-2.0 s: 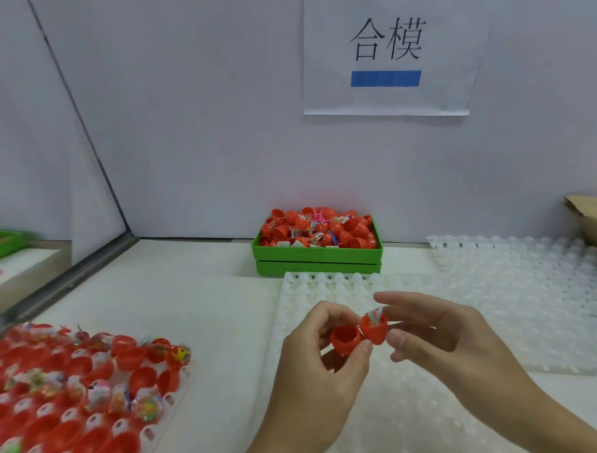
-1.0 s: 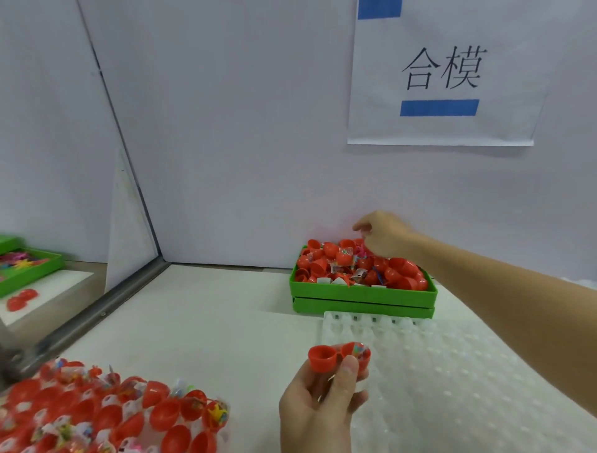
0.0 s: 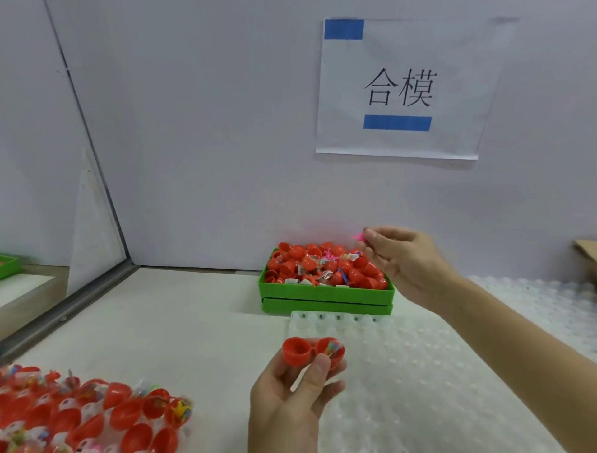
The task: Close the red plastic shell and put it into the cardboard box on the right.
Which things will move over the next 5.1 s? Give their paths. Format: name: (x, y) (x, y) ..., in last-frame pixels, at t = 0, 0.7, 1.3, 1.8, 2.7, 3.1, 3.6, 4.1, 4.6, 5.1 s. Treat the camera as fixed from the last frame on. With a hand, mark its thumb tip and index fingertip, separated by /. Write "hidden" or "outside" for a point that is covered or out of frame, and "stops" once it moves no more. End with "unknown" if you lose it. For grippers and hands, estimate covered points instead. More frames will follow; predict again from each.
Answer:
red plastic egg shell: (313, 351) (381, 386) (412, 419) (405, 402) (410, 399) (425, 415) (424, 415) (425, 424) (425, 428) (426, 421)
small pink toy: (360, 237) (447, 396) (434, 425) (417, 405) (416, 401) hidden hidden hidden hidden hidden
left hand: (333, 377)/(330, 352) (412, 413)/(393, 376) (448, 446)/(434, 412) (451, 433)/(422, 395) (421, 429)/(407, 377) (440, 442)/(440, 395) (442, 442)/(436, 391) outside/(441, 421) (434, 443)/(450, 421) (450, 445)/(437, 408)
right hand: (362, 238)/(361, 235) (454, 402)/(458, 398) (430, 421)/(439, 433) (463, 435)/(439, 373) (430, 418)/(423, 391) (443, 427)/(407, 378) (442, 438)/(419, 412) (433, 442)/(439, 396) (440, 434)/(436, 410) (437, 435)/(430, 409)

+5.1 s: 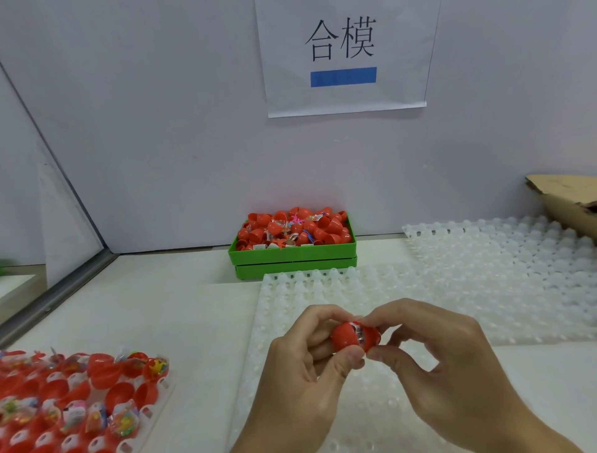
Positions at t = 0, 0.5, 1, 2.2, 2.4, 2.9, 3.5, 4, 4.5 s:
left hand: (371, 351)/(361, 324) (363, 360)/(363, 339) (364, 345)/(352, 319) (354, 349)/(361, 335) (354, 349)/(369, 335) (351, 338)/(346, 302) (367, 340)/(369, 329) (355, 339)/(369, 333) (354, 340)/(352, 328)

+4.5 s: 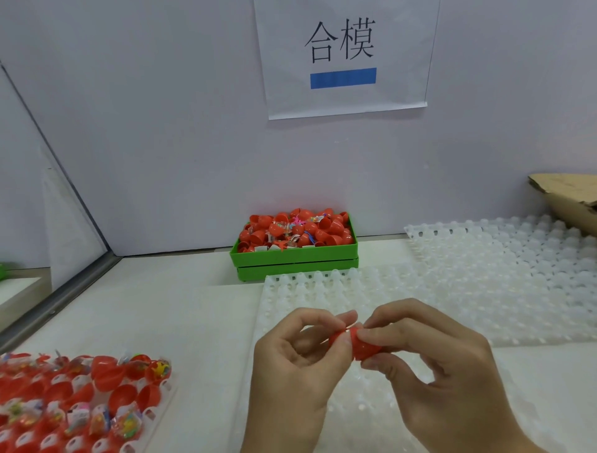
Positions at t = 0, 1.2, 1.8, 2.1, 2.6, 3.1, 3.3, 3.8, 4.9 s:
red plastic egg shell: (356, 343) (363, 333) (354, 346) (355, 344) (359, 337) (357, 330) (355, 332) (356, 330) (347, 330)
left hand: (354, 343)/(353, 330) (372, 354)/(368, 310) (359, 365)/(358, 347) (360, 351)/(376, 336) (356, 350)/(352, 307) (373, 333)/(355, 308) (363, 348)/(357, 311) (365, 345)/(361, 314) (360, 337)/(361, 324)
right hand: (366, 350)/(357, 336) (368, 349)/(365, 324) (361, 356)/(355, 332) (361, 355)/(359, 332) (368, 350)/(361, 331) (362, 351)/(366, 325) (360, 359)/(359, 327) (363, 344)/(364, 322) (352, 353)/(348, 327)

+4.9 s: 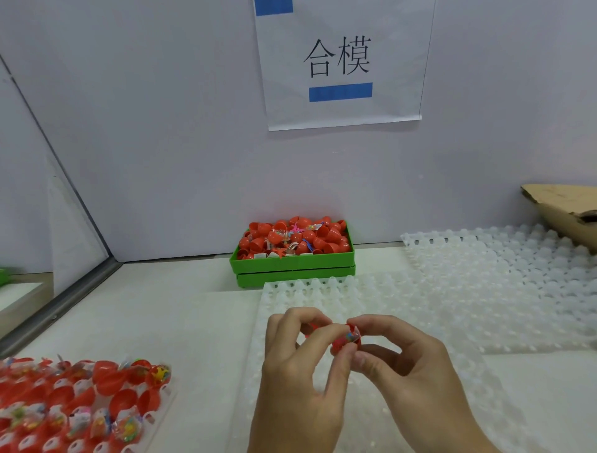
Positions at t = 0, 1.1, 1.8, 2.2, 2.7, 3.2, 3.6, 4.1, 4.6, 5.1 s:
red plastic egg shell: (341, 337) (342, 341) (337, 340) (346, 338) (351, 339) (350, 336) (351, 338) (352, 337) (356, 341) (357, 344)
small pink toy: hidden (353, 340) (359, 332) (355, 338) (356, 327) (355, 331) hidden hidden hidden hidden
left hand: (353, 344)/(354, 331) (346, 345)/(355, 338) (346, 372)/(325, 317) (359, 366)/(348, 318) (363, 363)/(351, 318) (355, 360)/(345, 313) (357, 364)/(347, 316) (360, 361)/(352, 318) (373, 363)/(357, 327) (379, 374)/(359, 334)
right hand: (346, 359)/(342, 334) (345, 366)/(344, 330) (356, 349)/(349, 323) (362, 355)/(343, 328) (364, 356)/(350, 320) (366, 354)/(349, 322) (369, 354)/(366, 315) (370, 347)/(357, 336) (371, 350)/(365, 322) (369, 354)/(363, 330)

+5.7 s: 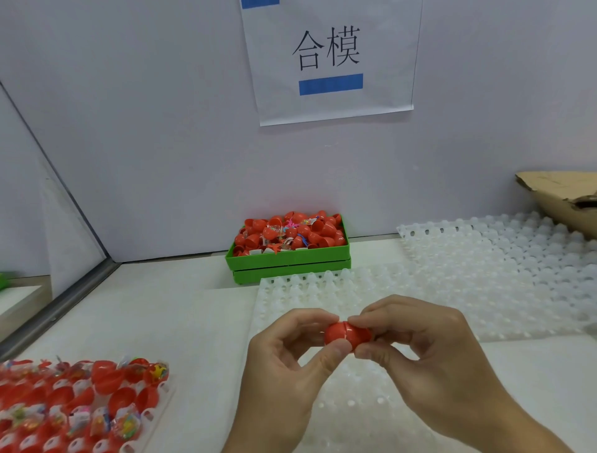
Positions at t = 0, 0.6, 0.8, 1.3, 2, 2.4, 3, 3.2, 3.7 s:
red plastic egg shell: (348, 335) (346, 339) (345, 333) (348, 338) (351, 331) (347, 341) (356, 324) (351, 327) (350, 332)
left hand: (362, 347)/(345, 319) (366, 369)/(346, 326) (365, 361)/(345, 318) (359, 358)/(350, 329) (352, 325)/(355, 307) (344, 344)/(351, 318) (364, 341)/(355, 314) (366, 340)/(348, 322) (366, 351)/(349, 323)
right hand: (356, 349)/(345, 325) (359, 347)/(346, 334) (351, 347)/(349, 332) (354, 343)/(347, 333) (358, 354)/(341, 308) (342, 368)/(338, 318) (375, 296)/(334, 322) (370, 309)/(353, 306) (366, 324)/(345, 307)

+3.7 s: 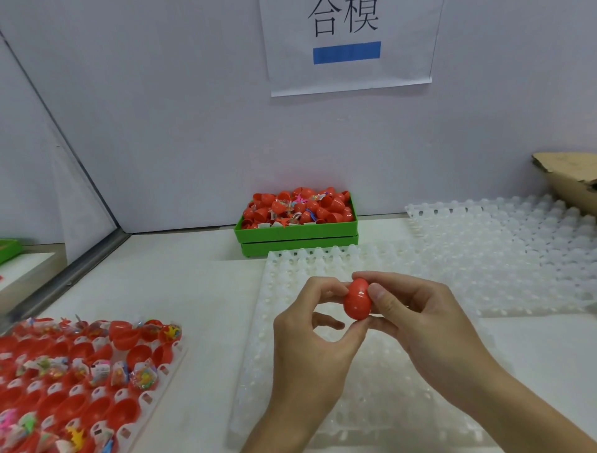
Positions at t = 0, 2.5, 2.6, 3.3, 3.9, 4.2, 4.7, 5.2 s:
translucent white egg tray: (371, 325) (371, 325) (371, 325) (398, 319) (503, 258) (496, 264) (457, 292) (488, 271)
translucent white egg tray: (513, 249) (513, 249) (513, 249) (513, 249) (513, 249) (513, 249) (458, 296) (486, 289)

